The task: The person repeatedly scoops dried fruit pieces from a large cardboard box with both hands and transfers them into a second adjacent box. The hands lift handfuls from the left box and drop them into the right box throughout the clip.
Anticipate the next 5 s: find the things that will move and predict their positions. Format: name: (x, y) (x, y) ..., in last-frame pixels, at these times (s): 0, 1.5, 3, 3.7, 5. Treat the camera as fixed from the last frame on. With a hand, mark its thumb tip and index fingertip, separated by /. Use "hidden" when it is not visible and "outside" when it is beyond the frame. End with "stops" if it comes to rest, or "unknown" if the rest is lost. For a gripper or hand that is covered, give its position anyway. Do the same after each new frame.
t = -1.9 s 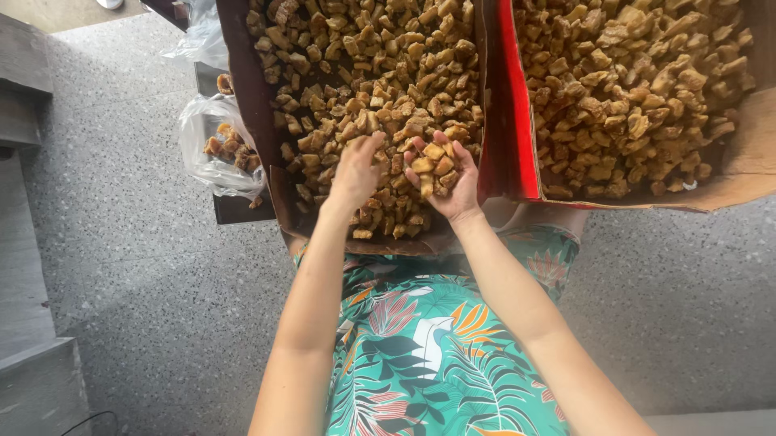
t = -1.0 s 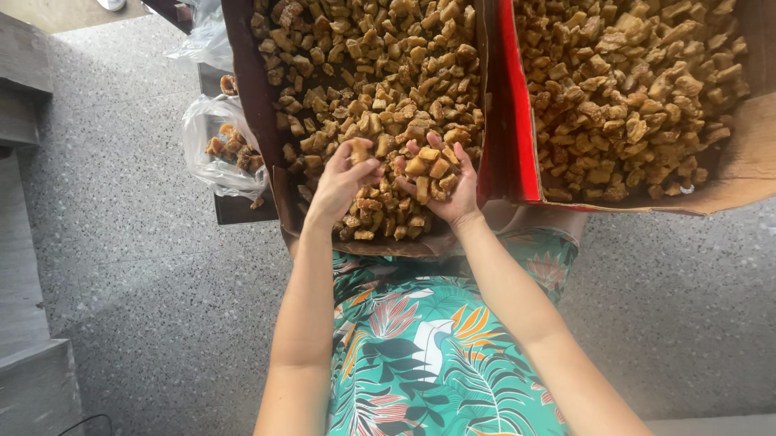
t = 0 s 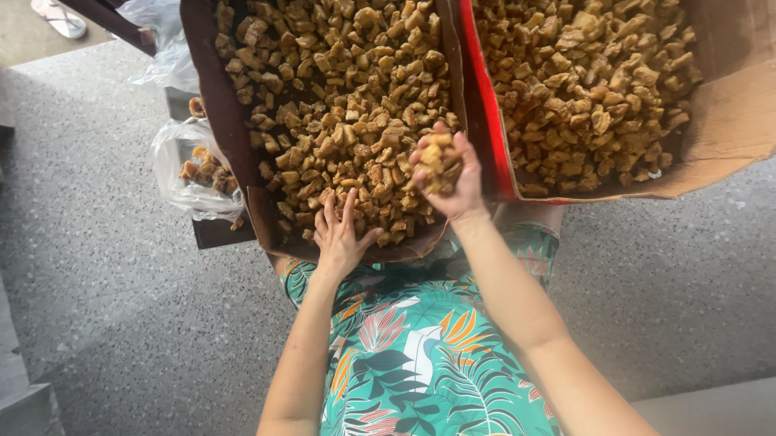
handful of dried fruit pieces: hidden (405, 179) (422, 177) (403, 181) (391, 186)
left hand: (378, 233)/(351, 192) (364, 157)/(384, 148) (354, 198)/(345, 178) (378, 159)/(377, 138) (333, 170)/(332, 148)
right hand: (460, 131)/(438, 129) (424, 154)/(393, 150) (442, 147)/(417, 137) (426, 149)/(393, 143) (418, 152)/(385, 146)

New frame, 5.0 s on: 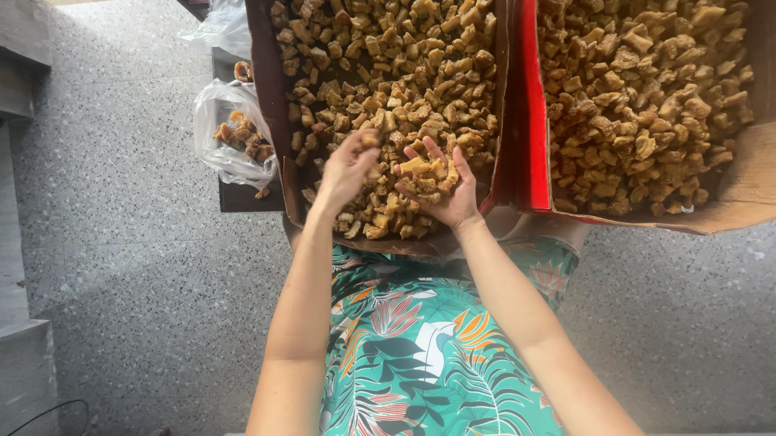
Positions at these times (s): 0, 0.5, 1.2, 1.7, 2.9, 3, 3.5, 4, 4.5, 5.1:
handful of dried fruit pieces: (427, 178) (429, 178) (430, 178) (435, 179) (478, 166) (526, 144) hidden hidden hidden hidden
handful of dried fruit pieces: hidden hidden hidden hidden hidden hidden (380, 186) (398, 184) stops
left hand: (372, 153)/(374, 132) (396, 157)/(402, 136) (377, 142)/(395, 142) (424, 165)/(422, 151) (372, 191)/(363, 176) (371, 191)/(360, 178) (380, 186)/(382, 175) (389, 188)/(391, 176) (393, 189)/(391, 175) (395, 191)/(392, 182)
right hand: (459, 149)/(427, 137) (457, 150)/(426, 141) (456, 149)/(428, 139) (455, 152)/(425, 148) (507, 135)/(480, 133) (569, 118)/(535, 115) (626, 98)/(635, 84) (415, 183)/(406, 167) (405, 192)/(403, 183) (407, 195)/(398, 188)

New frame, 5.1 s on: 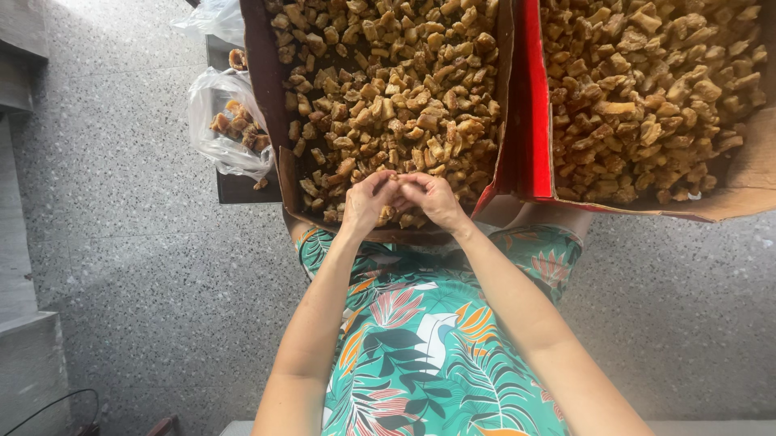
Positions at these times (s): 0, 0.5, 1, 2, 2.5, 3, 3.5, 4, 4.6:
handful of dried fruit pieces: (395, 179) (418, 180) (442, 189) (438, 165) (437, 170) (438, 180) (433, 178) (441, 165) (442, 164)
left hand: (394, 183)/(390, 174) (406, 180)/(404, 156) (421, 149)/(403, 102) (419, 174)/(434, 125) (422, 161)/(421, 141) (424, 168)/(440, 145) (420, 150)/(428, 156) (430, 145)/(434, 143) (425, 126)/(427, 111)
right hand: (406, 187)/(397, 180) (434, 160)/(415, 170) (452, 158)/(433, 161) (467, 141)/(438, 136) (458, 146)/(437, 138) (452, 147)/(433, 149) (448, 155)/(439, 152) (475, 146)/(448, 137) (490, 142)/(443, 133)

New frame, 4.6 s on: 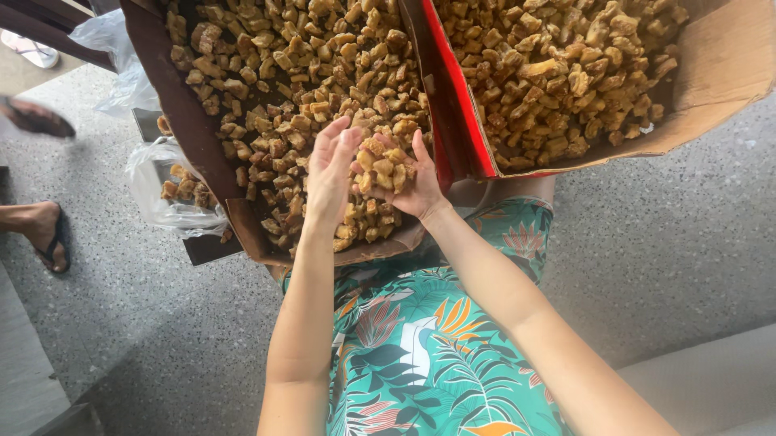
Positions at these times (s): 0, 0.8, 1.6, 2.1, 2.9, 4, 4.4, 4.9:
handful of dried fruit pieces: (383, 165) (549, 99) hidden hidden hidden hidden hidden hidden
left hand: (346, 135)/(348, 119) (362, 143)/(353, 125) (369, 180)/(368, 142) (384, 175)/(375, 162) (377, 165)/(385, 157) (371, 168)/(385, 159) (393, 182)/(388, 155) (378, 177)/(380, 150)
right hand: (423, 130)/(375, 134) (584, 73)/(563, 67) (396, 151)/(386, 134) (394, 176)/(388, 162) (391, 173)/(389, 158) (412, 165)/(396, 160) (398, 168)/(389, 163) (420, 149)/(401, 150)

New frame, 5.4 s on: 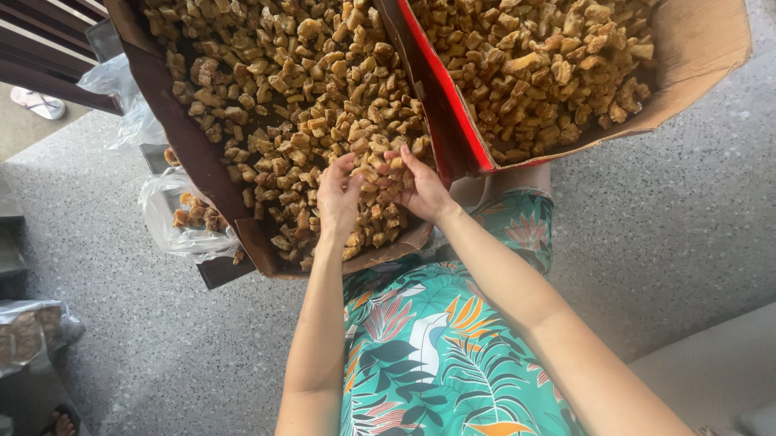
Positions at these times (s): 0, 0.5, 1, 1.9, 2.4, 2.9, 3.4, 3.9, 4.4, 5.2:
handful of dried fruit pieces: (392, 174) (404, 186) (400, 175) (390, 173) (398, 170) (394, 173) (396, 177) (397, 178) (567, 58) hidden
left hand: (361, 176)/(353, 155) (385, 134)/(378, 109) (339, 172)/(333, 154) (381, 168)/(369, 169) (381, 171)/(377, 159) (361, 169)/(366, 145) (368, 153)/(374, 134) (344, 165)/(337, 152) (388, 196)/(370, 164) (359, 191)/(354, 177)
right hand: (409, 148)/(389, 154) (407, 156)/(390, 160) (405, 150)/(389, 153) (392, 161)/(384, 154) (417, 142)/(388, 143) (422, 142)/(386, 142) (417, 142)/(383, 147) (409, 144)/(382, 147) (601, 20)/(590, 15) (399, 154)/(390, 154)

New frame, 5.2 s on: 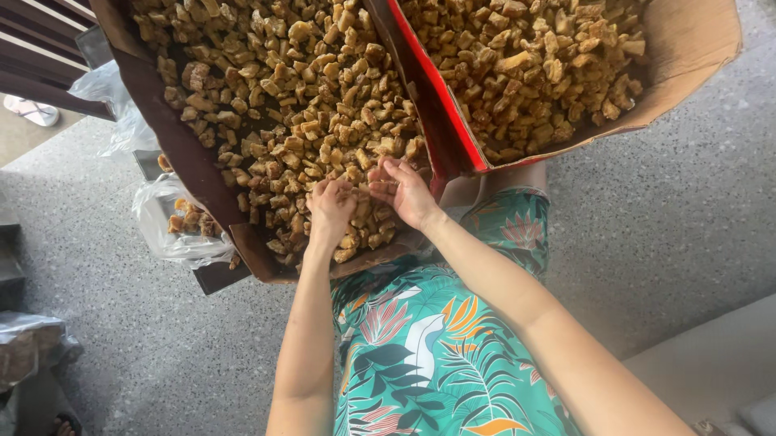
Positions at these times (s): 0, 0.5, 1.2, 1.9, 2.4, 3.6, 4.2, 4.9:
left hand: (353, 197)/(347, 183) (365, 169)/(362, 144) (370, 190)/(369, 165) (374, 148)/(381, 148) (364, 162)/(364, 140) (349, 198)/(340, 182) (347, 167)/(345, 138) (370, 155)/(378, 147)
right hand: (390, 159)/(382, 159) (414, 146)/(384, 143) (416, 148)/(397, 140) (404, 151)/(375, 152) (411, 141)/(377, 148) (406, 143)/(392, 139) (404, 142)/(387, 136) (402, 140)/(373, 143)

